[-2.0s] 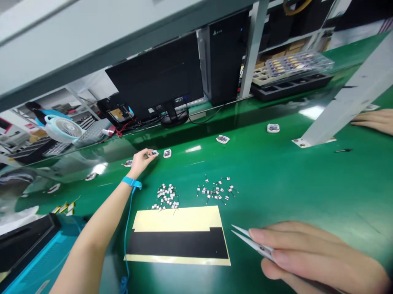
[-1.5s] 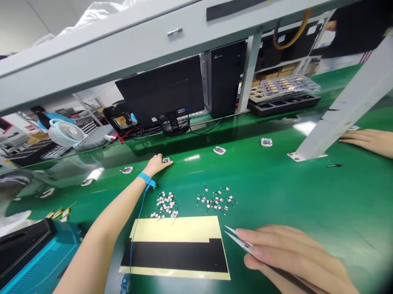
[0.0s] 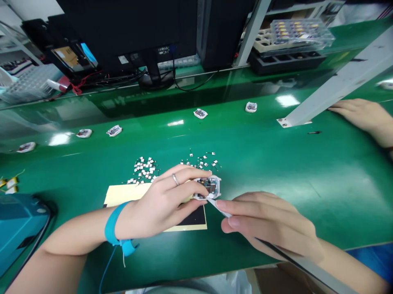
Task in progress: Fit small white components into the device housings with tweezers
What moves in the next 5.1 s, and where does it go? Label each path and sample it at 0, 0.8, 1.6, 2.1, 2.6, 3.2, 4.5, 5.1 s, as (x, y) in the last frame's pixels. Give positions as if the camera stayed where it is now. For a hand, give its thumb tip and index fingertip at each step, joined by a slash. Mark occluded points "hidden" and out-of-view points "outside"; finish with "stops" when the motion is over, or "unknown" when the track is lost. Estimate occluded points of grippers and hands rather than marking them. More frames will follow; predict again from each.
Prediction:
metal tweezers: (276, 249) (292, 211) (290, 216) (289, 208) (290, 220) (285, 232) (286, 243) (288, 244)
white housing with circuit board: (207, 187) (212, 194) (211, 197) (212, 197) (213, 198) (212, 204) stops
left hand: (202, 199)/(209, 196) (208, 210)/(204, 213) (212, 216)/(206, 209) (211, 216)/(204, 211) (206, 215)/(209, 217) (214, 226)/(209, 214) stops
right hand: (229, 224)/(228, 223) (233, 216)/(242, 205) (232, 223)/(242, 210) (232, 217)/(240, 207) (232, 219)/(239, 217) (236, 235)/(248, 224) (240, 230)/(248, 241) (238, 231)/(243, 239)

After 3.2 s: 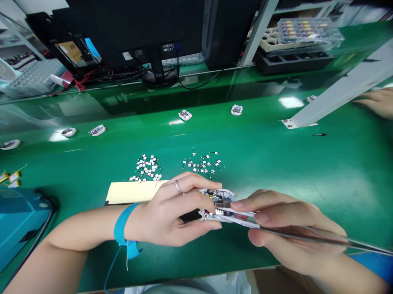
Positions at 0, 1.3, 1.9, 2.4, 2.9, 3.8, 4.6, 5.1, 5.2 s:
metal tweezers: (298, 235) (299, 246) (300, 248) (301, 250) (299, 243) (304, 242) (298, 242) stops
left hand: (220, 226)/(215, 214) (222, 230)/(214, 213) (222, 228)/(215, 213) (222, 232)/(215, 211) (219, 233)/(216, 210) (215, 229)/(217, 222) (224, 233)/(216, 213) stops
right hand: (244, 236)/(259, 225) (248, 231)/(258, 243) (246, 232)/(252, 240) (247, 238)/(253, 245) (258, 252)/(264, 243) (245, 236)/(254, 240) (248, 247)/(257, 239) stops

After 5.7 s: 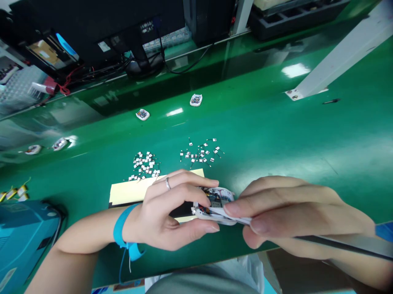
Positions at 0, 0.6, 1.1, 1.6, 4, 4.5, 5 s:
metal tweezers: (304, 237) (310, 243) (312, 244) (311, 246) hidden hidden (221, 168)
white housing with circuit board: (214, 203) (216, 204) (217, 206) (218, 206) (94, 135) stops
white housing with circuit board: (142, 114) (142, 114) (142, 114) (142, 114) (142, 114) (56, 136) (62, 123)
left hand: (220, 230)/(213, 209) (219, 235)/(211, 203) (217, 229)/(209, 203) (218, 229)/(211, 208) (117, 134)/(121, 122) (121, 132)/(116, 117) (128, 133)/(122, 117)
right hand: (247, 239)/(253, 235) (247, 245)/(256, 239) (251, 246)/(258, 242) (257, 245)/(262, 245) unknown

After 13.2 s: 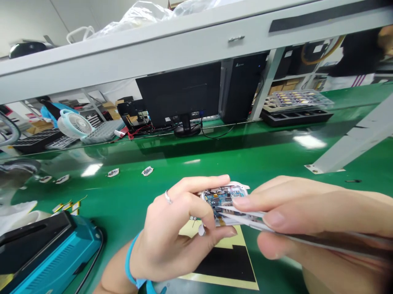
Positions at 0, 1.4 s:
left hand: (228, 230)/(213, 230) (230, 236)/(225, 226)

